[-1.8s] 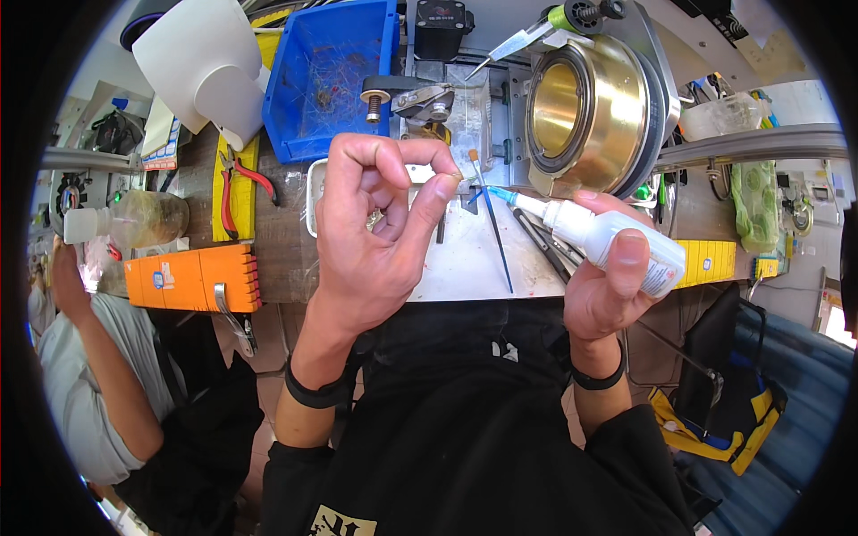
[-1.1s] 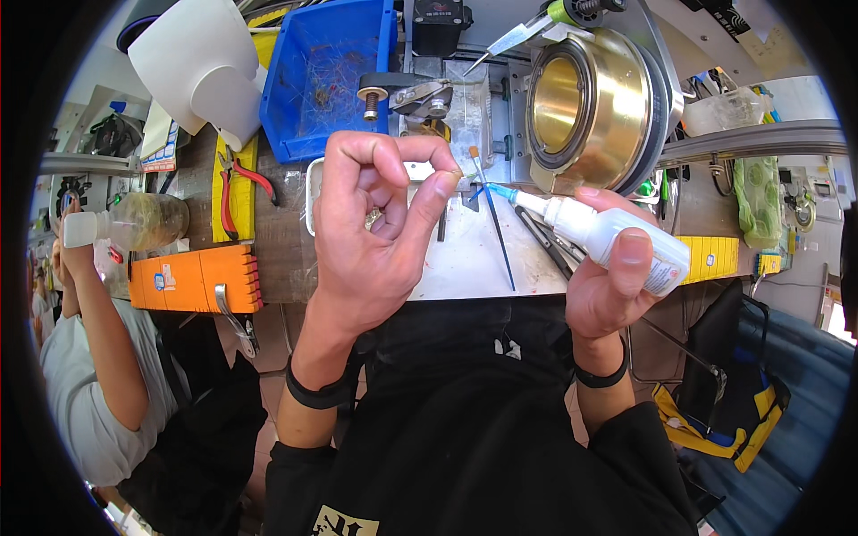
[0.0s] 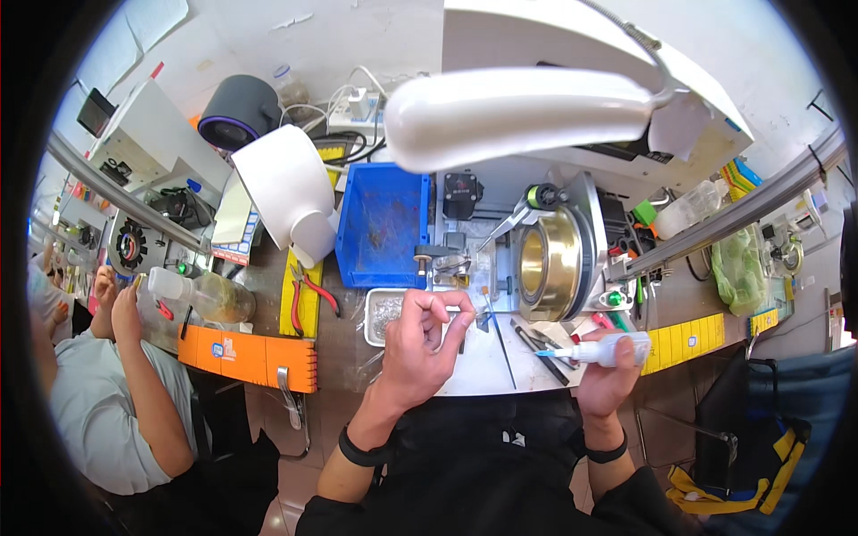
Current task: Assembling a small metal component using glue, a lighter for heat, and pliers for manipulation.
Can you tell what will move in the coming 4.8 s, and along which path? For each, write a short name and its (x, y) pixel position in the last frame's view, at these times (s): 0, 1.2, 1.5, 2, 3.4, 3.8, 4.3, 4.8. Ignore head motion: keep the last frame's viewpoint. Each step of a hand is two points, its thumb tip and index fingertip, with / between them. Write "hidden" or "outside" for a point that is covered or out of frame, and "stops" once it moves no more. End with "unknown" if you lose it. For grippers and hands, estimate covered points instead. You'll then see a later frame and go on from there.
slim black utility knife: (543, 356) (543, 356) (543, 356) (533, 344) (521, 362) (516, 361) (513, 364) (513, 371)
right hand: (632, 339)/(604, 336) (714, 173)/(715, 178) (732, 200)/(732, 201) (564, 368)/(550, 355) (522, 352)/(519, 333) (523, 354)/(517, 337) (518, 360)/(511, 342) (518, 372)/(512, 351)

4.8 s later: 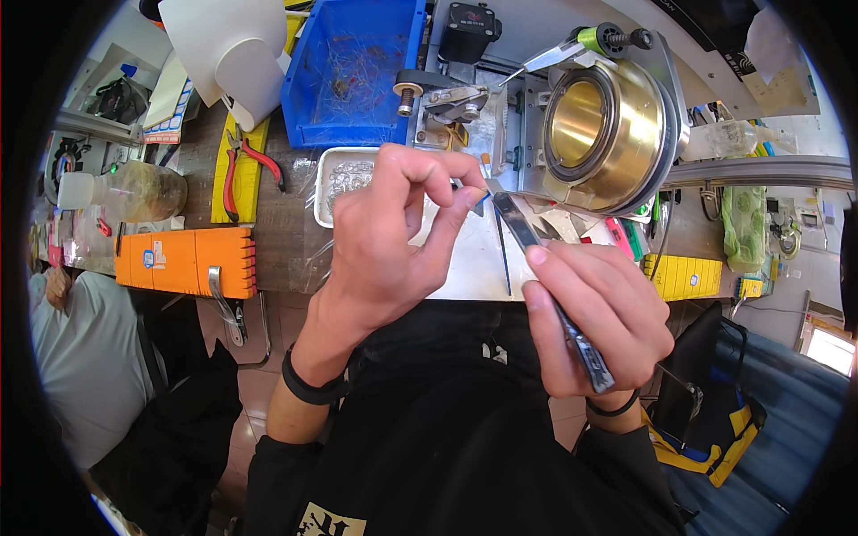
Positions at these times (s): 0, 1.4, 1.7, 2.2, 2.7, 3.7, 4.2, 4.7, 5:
thin line with small metal component: (487, 193) (480, 161) (483, 157) hidden hidden hidden hidden hidden hidden
slim black utility knife: (552, 287) (525, 258) (532, 279) stops
left hand: (468, 191)/(435, 191) (459, 163)/(429, 157) (470, 156)/(442, 149) (557, 124)/(566, 72) (545, 119)/(547, 101) (535, 227)/(537, 184) (536, 206)/(539, 184) (542, 206)/(546, 187) (494, 198)/(520, 174)
right hand: (542, 285)/(547, 253) (556, 283)/(534, 257) (641, 231)/(639, 214) (617, 138)/(608, 111) (634, 156)/(626, 134) (658, 225)/(650, 214) (656, 228)/(648, 216) (664, 235)/(655, 220) (667, 234)/(660, 218)

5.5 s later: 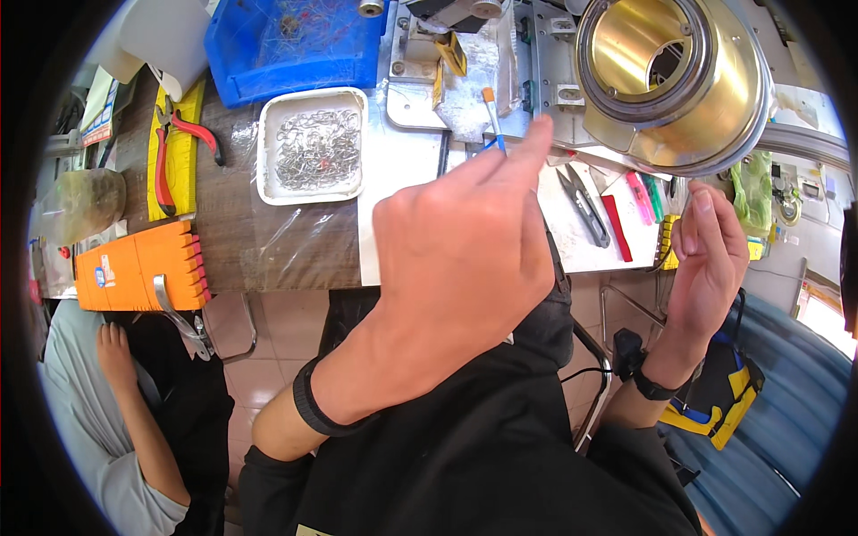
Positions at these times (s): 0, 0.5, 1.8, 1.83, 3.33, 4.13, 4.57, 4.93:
left hand: (518, 183)/(557, 122) (532, 252)/(612, 185) (501, 235)/(563, 179) (501, 231)/(565, 174) (548, 160)/(528, 136) (698, 270)/(737, 234) (744, 300)/(780, 277) (773, 351)/(820, 306)
right hand: (706, 200)/(694, 181) (703, 202)/(691, 186) (696, 205)/(684, 185) (696, 203)/(683, 184) (701, 228)/(695, 210) (780, 306)/(778, 290) (827, 365)/(833, 346) unknown

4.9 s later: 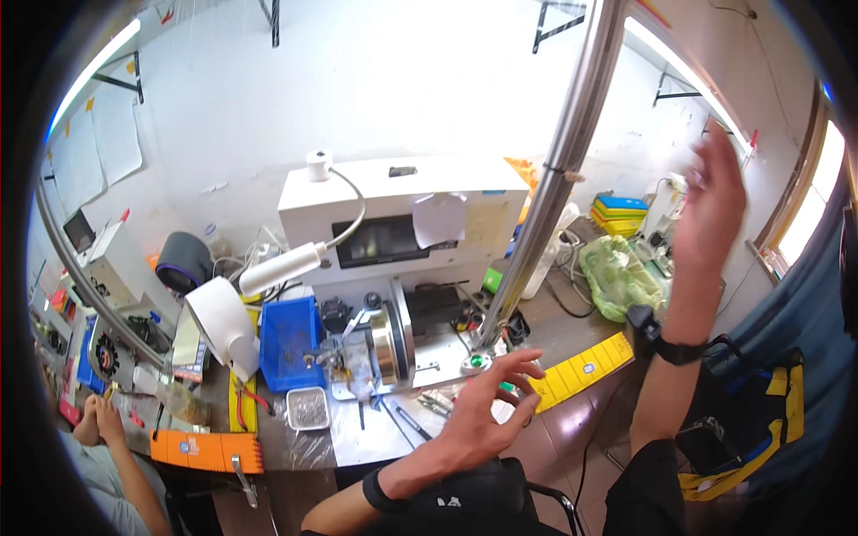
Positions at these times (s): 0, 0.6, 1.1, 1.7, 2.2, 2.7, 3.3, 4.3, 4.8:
thin line with small metal component: hidden hidden hidden (568, 472) (568, 457) (559, 444) (551, 454) stops
left hand: (537, 401)/(537, 352) (542, 388)/(532, 324) (438, 372)/(436, 358) (559, 477)/(568, 459) (562, 455)/(566, 450) (552, 442)/(556, 438) (544, 449)/(550, 435) (539, 445)/(546, 437) (538, 445)/(543, 434)
right hand: (711, 147)/(708, 125) (648, 11)/(632, 6) (654, 329)/(635, 331) (581, 478)/(569, 476) (574, 469)/(568, 465) (569, 454)/(565, 446) (564, 455)/(557, 451) (567, 452)/(562, 449) (568, 450)/(563, 447)

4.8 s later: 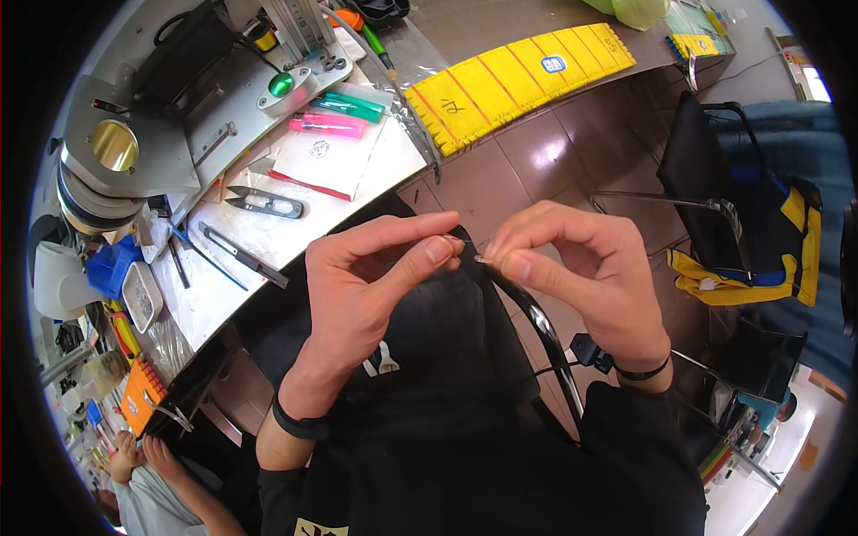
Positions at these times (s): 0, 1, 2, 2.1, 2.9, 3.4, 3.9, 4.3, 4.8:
thin line with small metal component: (480, 260) (477, 260) (484, 268) (484, 268) (521, 150) (487, 149) (483, 150) hidden hidden
left hand: (442, 249)/(453, 216) (463, 265)/(452, 227) (456, 268)/(469, 244) (458, 269)/(470, 245) (446, 163)/(457, 139) (469, 123)/(472, 111) (476, 124)/(468, 109) (479, 127)/(471, 113) (416, 342)/(417, 294)
right hand: (514, 266)/(503, 255) (499, 273)/(493, 255) (499, 278)/(495, 267) (499, 278)/(495, 266) (533, 167)/(521, 165) (496, 149)/(485, 150) (490, 152)/(484, 156) (500, 156)/(494, 156) (480, 209)/(469, 183)

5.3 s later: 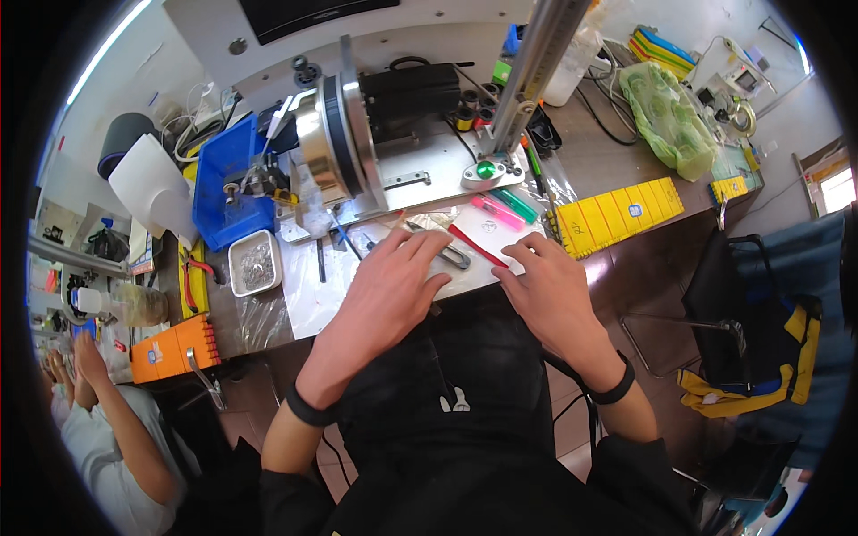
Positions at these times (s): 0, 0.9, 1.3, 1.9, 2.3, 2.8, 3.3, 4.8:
dark metal thread snips: (449, 252) (449, 252) (449, 252) (449, 252) (449, 252) (425, 246) (464, 316) (471, 409)
wide grey snap-off blade: hidden (467, 272) (461, 270) (467, 274) (369, 329) (386, 355) (408, 374) (423, 392)
left hand: (444, 283)/(448, 239) (443, 293)/(450, 264) (422, 280)/(434, 263) (433, 292)/(430, 278) (373, 321)/(381, 322) (388, 350)/(395, 341) (407, 378)/(408, 365) (423, 406)/(411, 392)
right hand: (507, 271)/(511, 258) (483, 291)/(491, 277) (485, 297)/(495, 298) (485, 312)/(480, 315) (435, 323)/(442, 311) (427, 257)/(435, 237) (448, 319)/(444, 322) (443, 395)/(470, 428)

